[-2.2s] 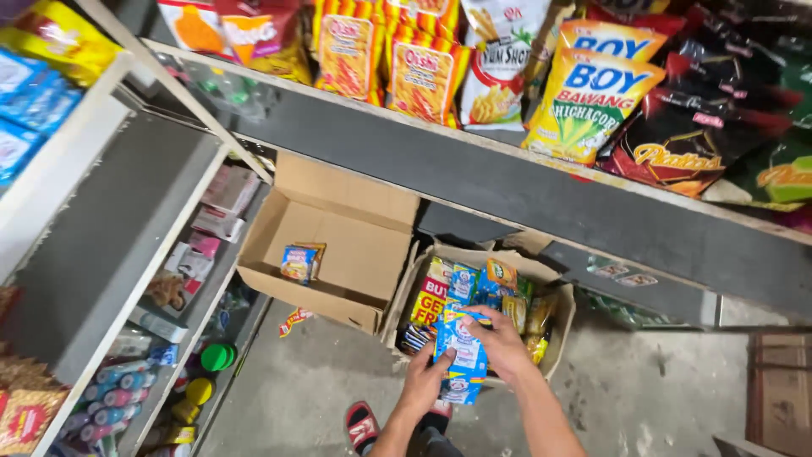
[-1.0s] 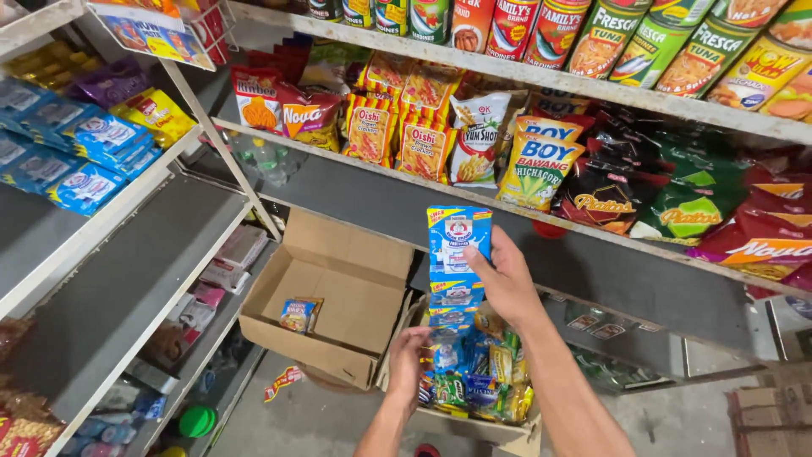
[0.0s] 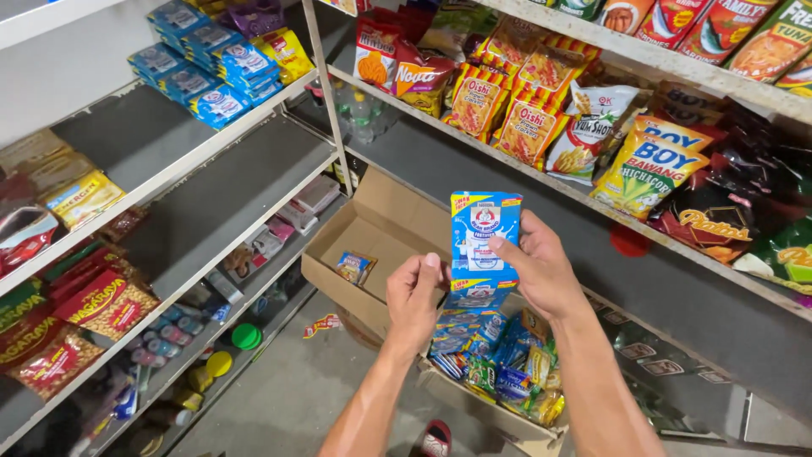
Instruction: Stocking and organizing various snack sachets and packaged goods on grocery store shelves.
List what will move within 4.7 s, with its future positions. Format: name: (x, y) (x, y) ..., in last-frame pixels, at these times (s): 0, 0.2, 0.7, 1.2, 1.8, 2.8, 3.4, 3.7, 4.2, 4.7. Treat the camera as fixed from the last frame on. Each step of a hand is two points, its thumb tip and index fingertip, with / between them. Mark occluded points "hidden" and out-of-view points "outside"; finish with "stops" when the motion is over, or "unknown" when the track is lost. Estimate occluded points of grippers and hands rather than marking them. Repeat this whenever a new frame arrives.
strip of blue Bear Brand milk sachets: (480, 273) (461, 270) (389, 248) (356, 255) (329, 238) (315, 219) (379, 214) (372, 226) (306, 270) (257, 253)
left hand: (439, 261)/(446, 274) (400, 263)/(415, 263) (392, 300)/(393, 275) (346, 292)/(355, 281) (333, 282)/(342, 266) (322, 280)/(314, 232) (352, 280)/(350, 273) (335, 266)/(331, 257) (308, 215)/(309, 211) (199, 165)/(206, 175)
right hand: (491, 238)/(488, 216) (473, 234)/(469, 213) (397, 211)/(410, 177) (367, 207)/(380, 181) (331, 207)/(351, 163) (305, 165)/(326, 123) (395, 149)/(410, 118) (418, 170)/(434, 153) (348, 270)/(339, 227) (284, 300)/(286, 273)

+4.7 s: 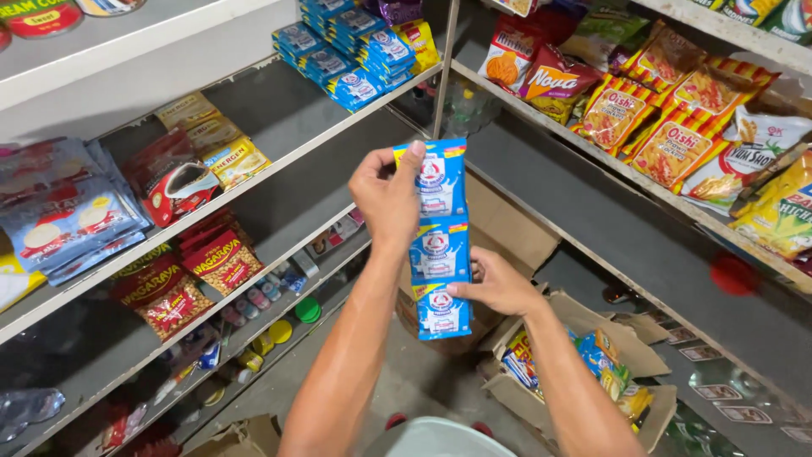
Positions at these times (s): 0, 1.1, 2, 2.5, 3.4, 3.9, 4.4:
strip of blue Bear Brand milk sachets: (439, 241) (329, 152) (339, 65) (349, 65) (345, 54) (325, 47) (325, 47)
left hand: (416, 144)/(412, 154) (283, 127)/(250, 132) (299, 58)/(291, 54) (316, 66)/(311, 58) (296, 52)/(300, 51) (316, 49)/(307, 50) (395, 134)/(392, 127)
right hand: (446, 292)/(440, 262) (386, 160)/(387, 157) (365, 82)/(372, 52) (367, 80)/(364, 58) (375, 85)/(371, 65) unknown

